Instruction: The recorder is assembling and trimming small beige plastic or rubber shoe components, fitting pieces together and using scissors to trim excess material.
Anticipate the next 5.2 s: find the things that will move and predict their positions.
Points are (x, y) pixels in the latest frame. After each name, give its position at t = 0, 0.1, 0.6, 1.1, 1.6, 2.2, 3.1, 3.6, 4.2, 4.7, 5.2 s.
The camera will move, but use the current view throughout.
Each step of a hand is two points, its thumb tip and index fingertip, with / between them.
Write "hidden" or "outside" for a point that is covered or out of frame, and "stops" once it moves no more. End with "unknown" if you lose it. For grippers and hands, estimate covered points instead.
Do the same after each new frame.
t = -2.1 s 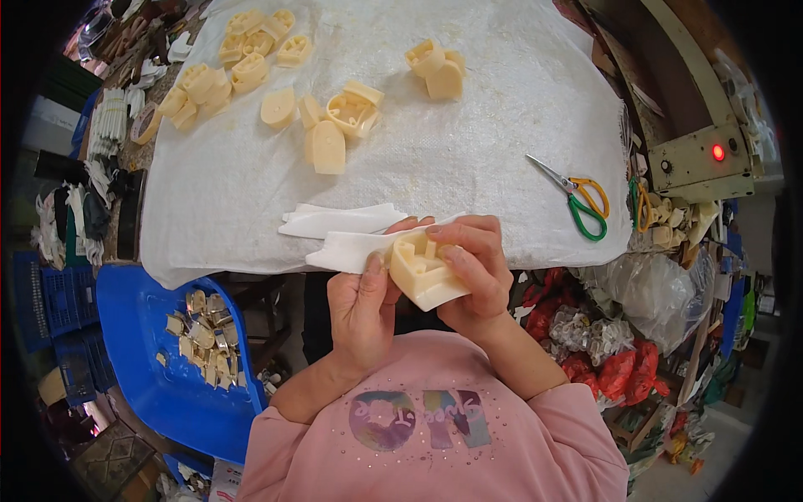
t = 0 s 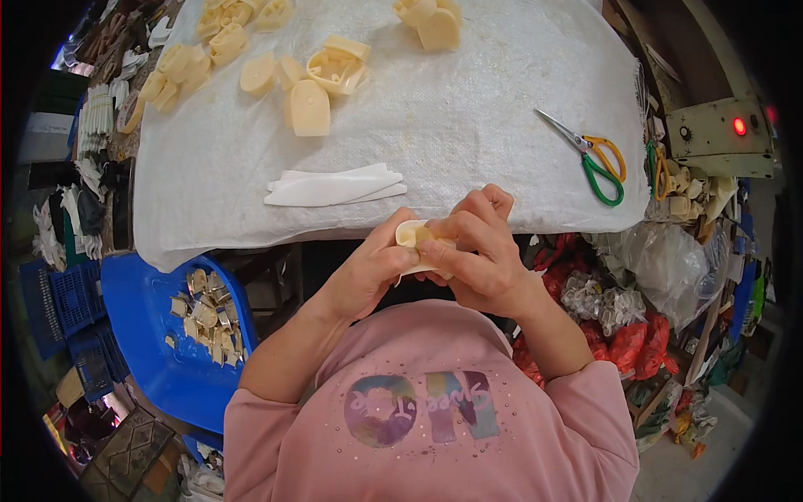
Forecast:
white-backed gold covering strip: (406, 228) (410, 228) (413, 223) (416, 231) (403, 222) (412, 224) (424, 244) (420, 208) (441, 222) (440, 221) (433, 229)
left hand: (415, 247)/(432, 234) (421, 249)/(432, 236) (406, 254)/(403, 238) (420, 245)/(409, 229) (387, 232)/(389, 230) (407, 239)/(406, 229) (432, 252)/(417, 251) (410, 255)/(402, 256) (420, 272)/(425, 280) (432, 266)/(431, 279) (422, 270)/(427, 268)
right hand: (431, 268)/(421, 253) (435, 267)/(426, 253) (438, 251)/(428, 232) (438, 261)/(426, 237) (439, 256)/(421, 227) (441, 250)/(430, 233) (452, 269)/(427, 255) (429, 273)/(417, 240) (493, 227)/(475, 215) (484, 237)/(459, 233) (471, 228)/(452, 233)

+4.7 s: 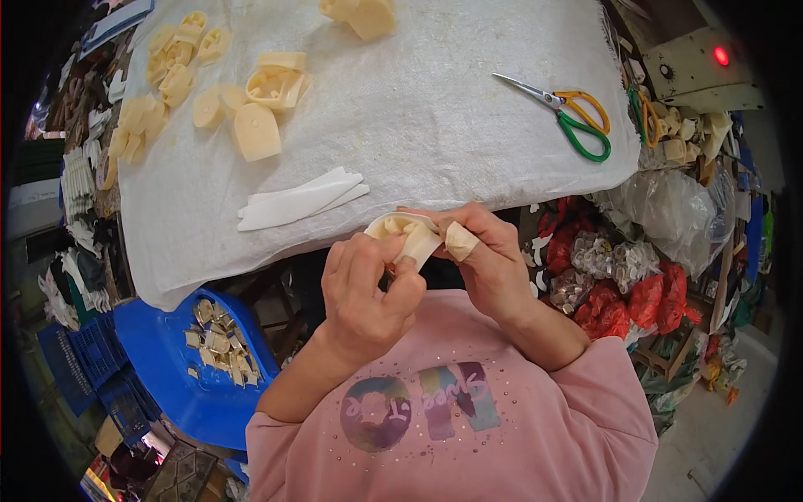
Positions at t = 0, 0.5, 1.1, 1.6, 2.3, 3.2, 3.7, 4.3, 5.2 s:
beige plastic shoe heel: (405, 241) (401, 243) (397, 235) (413, 244) (410, 236) (420, 247) (424, 248) (412, 242) (405, 251)
white-backed gold covering strip: (401, 216) (398, 224) (398, 209) (414, 219) (418, 217) (435, 223) (427, 228) (410, 204) (403, 224)
left hand: (404, 264)/(402, 278) (395, 269)/(396, 268) (391, 249)/(380, 257) (399, 262)/(402, 268) (404, 239)/(391, 235) (405, 239)/(393, 231) (409, 234)/(400, 222) (374, 235)/(403, 179) (382, 236)/(391, 177)
right hand: (451, 223)/(424, 224) (439, 216)/(421, 224) (440, 202)/(413, 186) (423, 262)/(385, 194) (431, 221)/(421, 209) (445, 210)/(438, 205) (432, 228)/(436, 219) (417, 270)/(426, 164) (401, 265)/(397, 198)

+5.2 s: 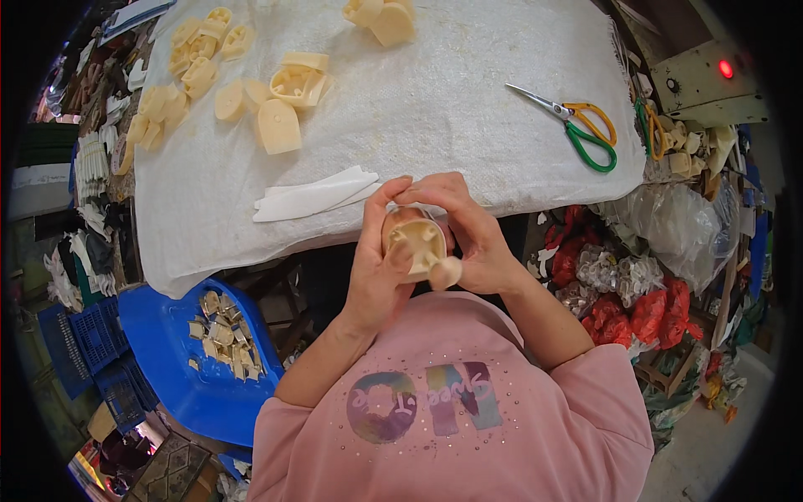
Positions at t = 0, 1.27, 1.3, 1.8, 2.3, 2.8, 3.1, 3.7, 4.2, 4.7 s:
beige plastic shoe heel: (415, 247) (396, 235) (392, 235) (412, 249) (414, 252) (411, 233) (402, 209) stops
white-backed gold covering strip: (414, 221) (391, 201) (387, 199) (391, 200) (396, 200) (401, 201) (388, 171) (391, 173) stops
left hand: (395, 230)/(405, 177) (352, 205)/(383, 183) (349, 205)/(382, 186) (389, 222)/(397, 199) (383, 225)/(396, 194) (380, 209)/(387, 177) (383, 230)/(382, 149) (343, 214)/(388, 159) (366, 206)/(387, 166) (335, 198)/(389, 165)
right hand: (411, 261)/(410, 196) (430, 224)/(399, 182) (436, 221)/(401, 182) (411, 231)/(395, 219) (412, 235)/(388, 223) (420, 222)/(399, 187) (436, 211)/(398, 163) (439, 195)/(399, 172) (421, 207)/(400, 166) (397, 235)/(397, 169)

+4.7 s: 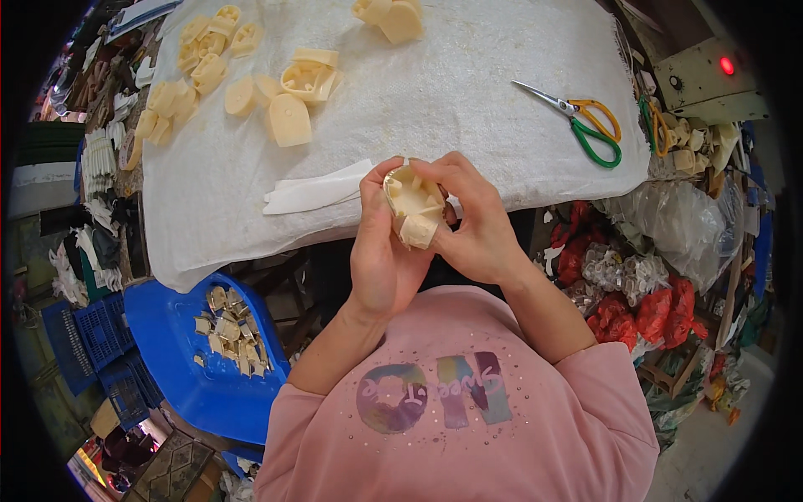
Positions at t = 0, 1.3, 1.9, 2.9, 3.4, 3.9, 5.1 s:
beige plastic shoe heel: (413, 201) (433, 224) (432, 218) (432, 197) (426, 194) (437, 211) (431, 183)
white-backed gold covering strip: (403, 169) (434, 196) (435, 184) (439, 167) (432, 158) (439, 177) (432, 167)
left hand: (348, 189)/(402, 158) (422, 241)/(420, 188) (431, 219)/(415, 180) (440, 217)/(427, 177) (438, 211)/(415, 176) (441, 225)/(431, 172) (414, 187)/(439, 157)
right hand: (408, 227)/(408, 162) (451, 171)/(440, 184) (456, 193)/(426, 172) (440, 200)/(433, 152) (451, 185)/(429, 151) (452, 176)/(434, 169) (470, 183)/(453, 151)

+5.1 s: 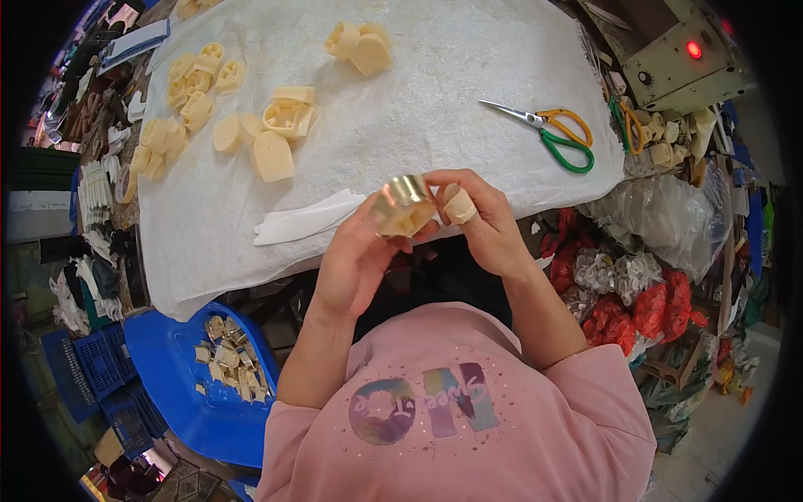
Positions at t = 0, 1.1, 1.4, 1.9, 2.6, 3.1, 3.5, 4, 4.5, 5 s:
beige plastic shoe heel: (404, 207) (443, 222) (444, 222) (423, 215) (405, 214) (429, 202) stops
white-backed gold covering strip: (404, 192) (424, 235) (424, 235) (412, 233) (414, 234) (424, 219) stops
scissors with green and yellow handles: (542, 124) (542, 124) (542, 124) (542, 124) (537, 123) (548, 125) (573, 175) (537, 174) (504, 136) (525, 116)
left hand: (388, 212)/(412, 182) (418, 239)/(423, 205) (425, 240)/(435, 213) (407, 235)/(412, 209) (403, 239)/(408, 215) (417, 230)/(424, 210) (413, 226)/(418, 206) stops
right hand: (441, 203)/(424, 175) (462, 188)/(439, 189) (451, 186)/(428, 198) (457, 186)/(435, 190) (553, 144)/(568, 118) (554, 154)/(557, 120) (549, 201)/(550, 144) (507, 205)/(503, 151) (482, 157)/(473, 130) (496, 135)/(490, 116)

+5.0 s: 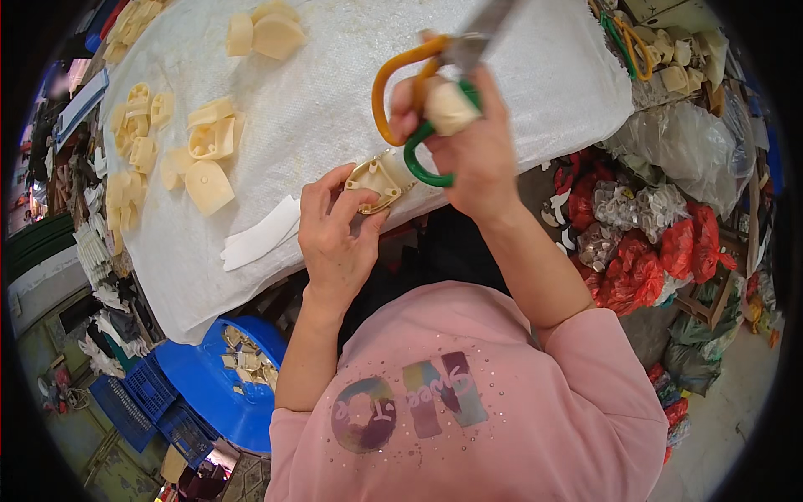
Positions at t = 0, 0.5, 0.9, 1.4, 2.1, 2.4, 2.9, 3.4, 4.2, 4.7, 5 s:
beige plastic shoe heel: (379, 183) (379, 185) (380, 184) (376, 182) (234, 305) (245, 364) hidden hidden hidden hidden hidden
white-backed gold covering strip: (380, 206) (381, 207) (382, 207) (381, 203) (241, 316) (249, 367) hidden hidden hidden hidden hidden
scissors with green and yellow handles: (452, 63) (406, 79) (435, 85) (487, 73) (548, 48) (520, 66) stops
white-backed gold covering strip: (267, 232) (267, 232) (267, 232) (267, 232) (267, 232) (267, 232) (267, 232) (254, 237) (247, 158) (246, 245) (251, 246)
left hand: (376, 215)/(371, 198) (377, 215)/(373, 199) (376, 215)/(373, 199) (377, 211)/(370, 195) (251, 304)/(218, 312) (246, 354)/(232, 360) (259, 294)/(245, 287) (261, 290)/(250, 284) (281, 255)/(262, 238) (225, 257)/(244, 214) (231, 254)/(254, 217)
right hand: (428, 95)/(419, 70) (396, 99)/(389, 81) (424, 105)/(413, 98) (454, 98)/(443, 72) (551, 63)/(556, 33) (482, 56)/(471, 29) (287, 246)/(277, 238) (282, 245)/(277, 239) (296, 176)/(261, 173) (298, 44)/(295, 11) (326, 48)/(300, 24)

